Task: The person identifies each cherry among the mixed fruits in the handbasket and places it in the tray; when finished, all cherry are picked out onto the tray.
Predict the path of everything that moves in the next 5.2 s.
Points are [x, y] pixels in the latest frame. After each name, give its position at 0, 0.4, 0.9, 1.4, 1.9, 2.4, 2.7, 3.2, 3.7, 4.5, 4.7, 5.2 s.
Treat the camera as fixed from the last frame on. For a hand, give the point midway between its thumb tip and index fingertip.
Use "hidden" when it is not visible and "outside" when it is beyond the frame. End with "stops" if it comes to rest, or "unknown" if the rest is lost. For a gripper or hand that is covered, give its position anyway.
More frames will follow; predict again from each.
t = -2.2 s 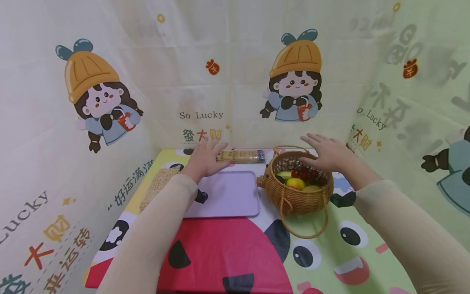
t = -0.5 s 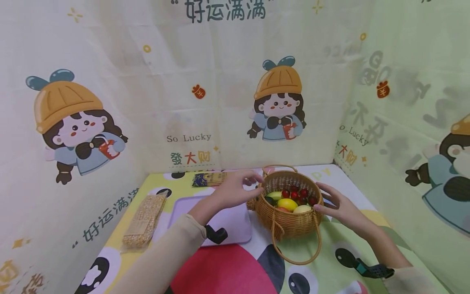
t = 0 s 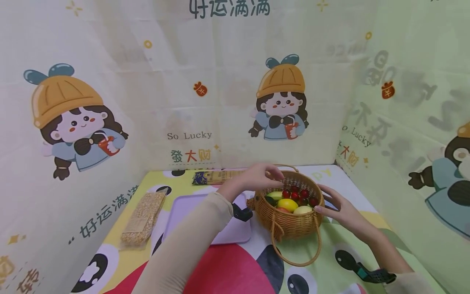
red cherry: [286, 194] [286, 194] [286, 194] [291, 196] [295, 197] [289, 182] [280, 170] [243, 160] [229, 189] [230, 205] stops
left hand: [284, 184] [296, 191] [294, 193] [291, 200] [295, 197] [294, 186] [287, 173] [248, 162] [233, 191] [233, 209] stops

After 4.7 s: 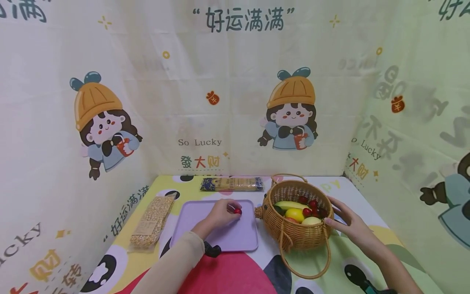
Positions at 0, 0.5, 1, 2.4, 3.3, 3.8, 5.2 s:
red cherry: [308, 212] [308, 212] [308, 212] [308, 212] [311, 208] [312, 206] [255, 171]
left hand: [240, 215] [239, 212] [253, 201] [308, 204] [314, 217] [310, 214] [259, 173]

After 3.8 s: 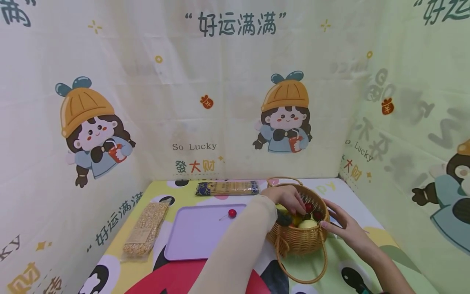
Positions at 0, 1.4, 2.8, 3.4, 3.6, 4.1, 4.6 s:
red cherry: [308, 208] [250, 174] [213, 213] [211, 216] [211, 216] hidden hidden
left hand: [306, 217] [254, 177] [214, 215] [212, 218] [210, 216] [228, 206] [271, 205]

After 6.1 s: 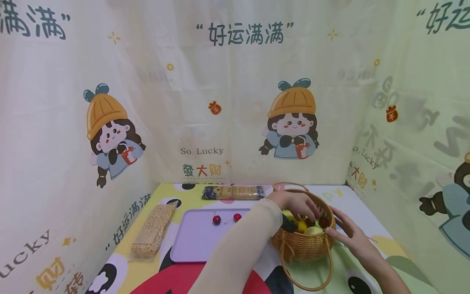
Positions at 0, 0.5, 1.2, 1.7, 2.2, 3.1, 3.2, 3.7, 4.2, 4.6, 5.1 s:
red cherry: hidden hidden [316, 212] [314, 211] [307, 205] [249, 198] [241, 199] [212, 207] [201, 215] [199, 219] [199, 219]
left hand: [319, 221] [314, 226] [313, 219] [314, 217] [312, 212] [251, 199] [243, 201] [213, 209] [200, 216] stops

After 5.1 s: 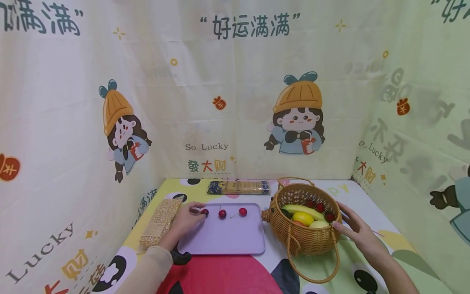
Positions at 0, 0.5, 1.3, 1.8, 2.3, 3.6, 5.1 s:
red cherry: [310, 204] [310, 204] [310, 204] [310, 204] hidden hidden [299, 199]
left hand: [203, 213] [221, 209] [287, 205] [312, 199] [316, 202] [308, 206] [305, 205]

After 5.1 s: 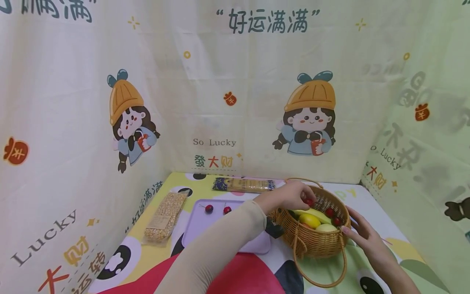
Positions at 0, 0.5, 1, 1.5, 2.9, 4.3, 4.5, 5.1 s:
red cherry: [309, 202] [304, 202] [279, 203] [253, 219] [252, 231] hidden hidden hidden
left hand: [315, 208] [310, 207] [284, 207] [257, 223] [257, 220] [322, 215] [325, 212] [335, 214]

